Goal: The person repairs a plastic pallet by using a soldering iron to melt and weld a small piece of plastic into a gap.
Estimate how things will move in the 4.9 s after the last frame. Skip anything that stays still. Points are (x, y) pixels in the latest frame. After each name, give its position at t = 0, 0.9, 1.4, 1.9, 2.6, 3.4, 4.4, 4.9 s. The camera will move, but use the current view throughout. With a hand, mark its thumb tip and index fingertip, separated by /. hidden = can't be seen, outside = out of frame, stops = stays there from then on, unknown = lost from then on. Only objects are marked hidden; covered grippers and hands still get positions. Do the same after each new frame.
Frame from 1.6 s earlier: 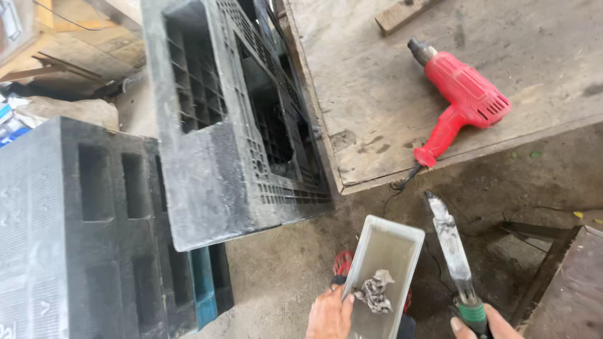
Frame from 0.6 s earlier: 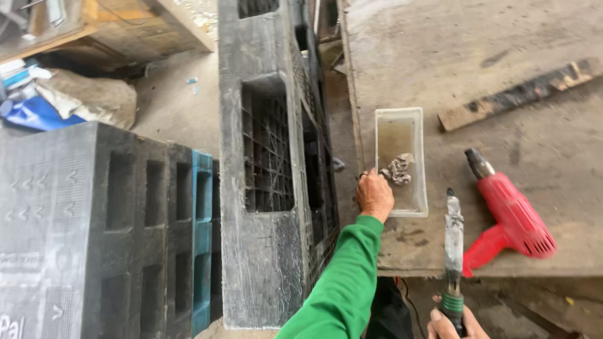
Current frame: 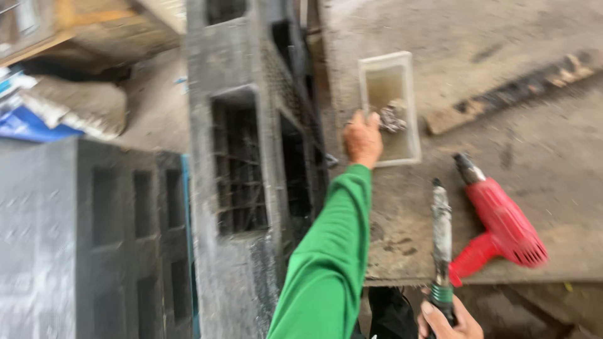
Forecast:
clear plastic tub with water and rag: (389, 109) outside stops
green-handled soldering iron: (441, 252) (446, 297) (372, 228) (295, 166) (327, 142) (271, 8) (273, 9) (268, 2)
dark grey plastic pallet: (250, 122) (250, 122) (191, 143) (148, 17) outside outside outside outside
left hand: (377, 115)/(363, 113) (401, 334)/(401, 312) (254, 249)/(248, 223) (208, 127)/(215, 116) outside outside outside outside
right hand: (426, 308)/(426, 293) outside/(425, 329) (349, 294)/(368, 267) (269, 216)/(296, 203) (305, 185)/(335, 171) (263, 35)/(279, 20) (266, 29)/(289, 16) (255, 28)/(280, 18)

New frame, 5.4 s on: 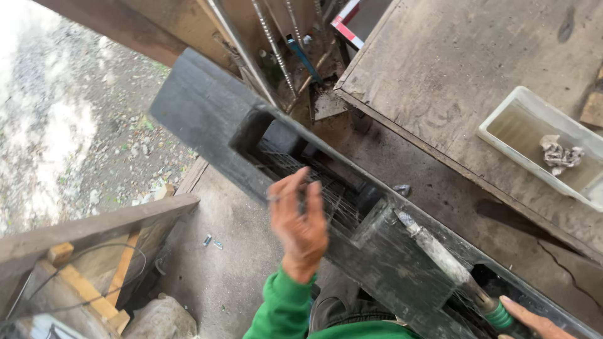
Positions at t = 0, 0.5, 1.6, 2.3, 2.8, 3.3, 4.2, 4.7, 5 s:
green-handled soldering iron: (462, 278) (463, 236) (394, 235) (383, 157) (378, 161) (382, 147) (455, 182) (490, 306) (481, 310)
dark grey plastic pallet: (400, 259) (413, 251) (400, 258) (395, 262) (391, 272) (390, 278) (423, 296) stops
left hand: (316, 183)/(306, 170) (301, 212)/(312, 203) (349, 233)/(346, 224) (343, 230)/(351, 235) (340, 226)/(351, 234) (350, 222)/(357, 206) (402, 260)/(399, 225) (398, 237)/(392, 216) (394, 235)/(392, 216)
right hand: (504, 317)/(501, 282) (475, 298)/(491, 265) (404, 292)/(428, 277) (388, 219)/(419, 210) (385, 216)/(416, 208) (386, 202)/(421, 193) (461, 247)/(498, 229) outside/(536, 331) outside/(528, 329)

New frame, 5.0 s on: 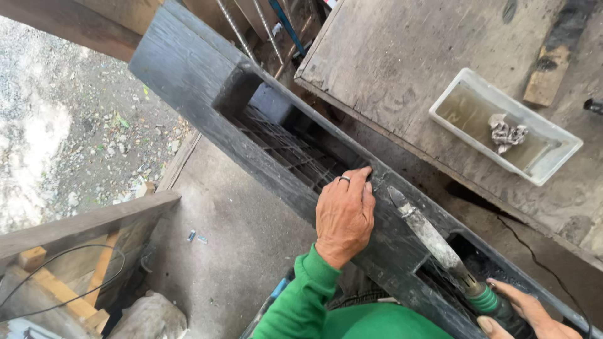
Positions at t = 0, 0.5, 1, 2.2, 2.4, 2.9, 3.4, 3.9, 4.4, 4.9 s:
green-handled soldering iron: (455, 266) (457, 256) (467, 255) (482, 264) (476, 247) (508, 255) (513, 247) (528, 239) (544, 233) (519, 211)
dark grey plastic pallet: (394, 235) (386, 230) (376, 219) (370, 203) (370, 211) (371, 201) (369, 199) (370, 199) (370, 199) (380, 207)
left hand: (369, 187)/(367, 170) (360, 182)/(358, 168) (355, 154)/(356, 135) (372, 144)/(367, 140) (378, 140)/(370, 141) (371, 129)/(359, 134) (369, 128)/(359, 133) unknown
right hand: (477, 310)/(496, 281) (490, 299)/(499, 271) (504, 304)/(510, 274) (510, 319)/(524, 289) (483, 285)/(496, 258) (530, 307)/(543, 278) (550, 298)/(561, 269) (556, 293)/(567, 264) (576, 287)/(587, 258) (574, 253)/(580, 225)

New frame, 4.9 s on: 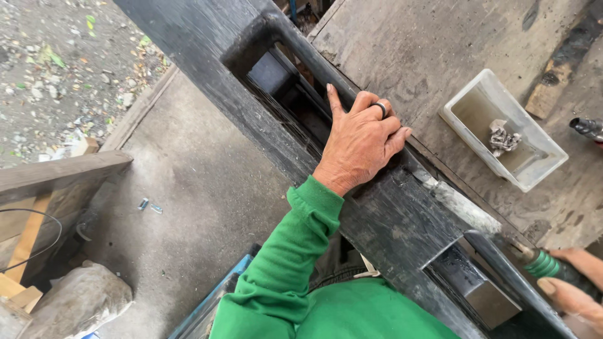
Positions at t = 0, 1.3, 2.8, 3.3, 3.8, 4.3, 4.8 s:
green-handled soldering iron: (499, 233) (468, 243) (464, 240) (471, 232) (463, 235) (462, 237) (460, 242)
dark grey plastic pallet: (400, 218) (397, 215) (390, 228) (407, 238) (405, 241) stops
left hand: (409, 132)/(394, 132) (406, 124)/(392, 132) (391, 116)/(388, 109) (385, 188)/(378, 170) (390, 188)/(380, 163) stops
right hand: (540, 279)/(550, 255) (495, 289)/(505, 273) (504, 295)/(513, 270) (502, 274)/(518, 263) (491, 279)/(501, 277) (489, 285)/(504, 280) (487, 287)/(505, 284)

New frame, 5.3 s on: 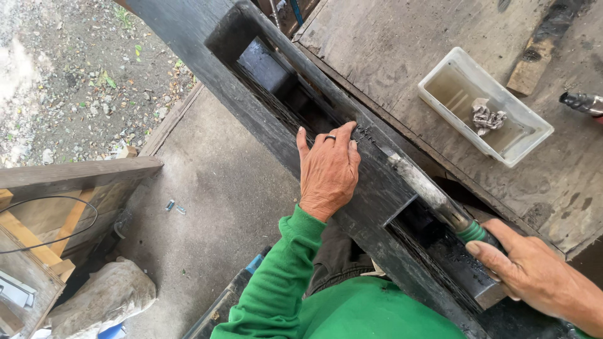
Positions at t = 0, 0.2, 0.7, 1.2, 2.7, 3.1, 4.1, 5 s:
green-handled soldering iron: (443, 205) (446, 209) (445, 208) (453, 212) (457, 224) (454, 222) (448, 229) (443, 234)
right hand: (471, 247)/(483, 250) (473, 250)/(488, 250) (469, 251)/(488, 250) (478, 253)/(491, 254) (497, 259)/(483, 273) (490, 253)/(479, 267) (471, 273)/(483, 267) (464, 277)/(468, 280)

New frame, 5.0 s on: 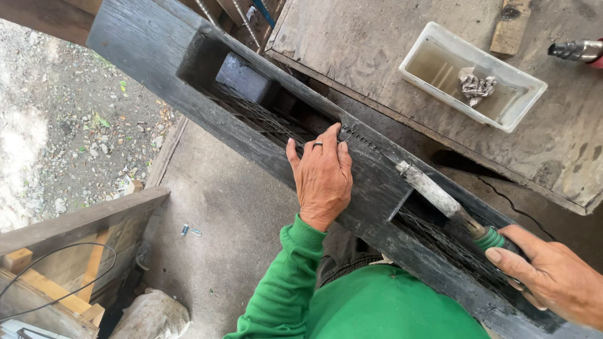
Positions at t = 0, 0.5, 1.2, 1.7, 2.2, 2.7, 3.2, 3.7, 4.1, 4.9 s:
green-handled soldering iron: (458, 212) (461, 213) (463, 214) (465, 214) (470, 216) (470, 216) (471, 218) (474, 221) (475, 220) (479, 218)
left hand: (344, 145)/(337, 123) (346, 145)/(337, 124) (346, 145)/(337, 123) (362, 156)/(337, 121) (376, 171)/(337, 123) stops
right hand: (489, 252)/(494, 252) (491, 256)/(508, 245) (489, 254)/(506, 245) (501, 253)/(515, 257) (501, 259)/(514, 248) (501, 259)/(513, 248) (500, 260)/(516, 251) (505, 262)/(513, 265) (506, 262)/(518, 252) (513, 259)/(522, 250)

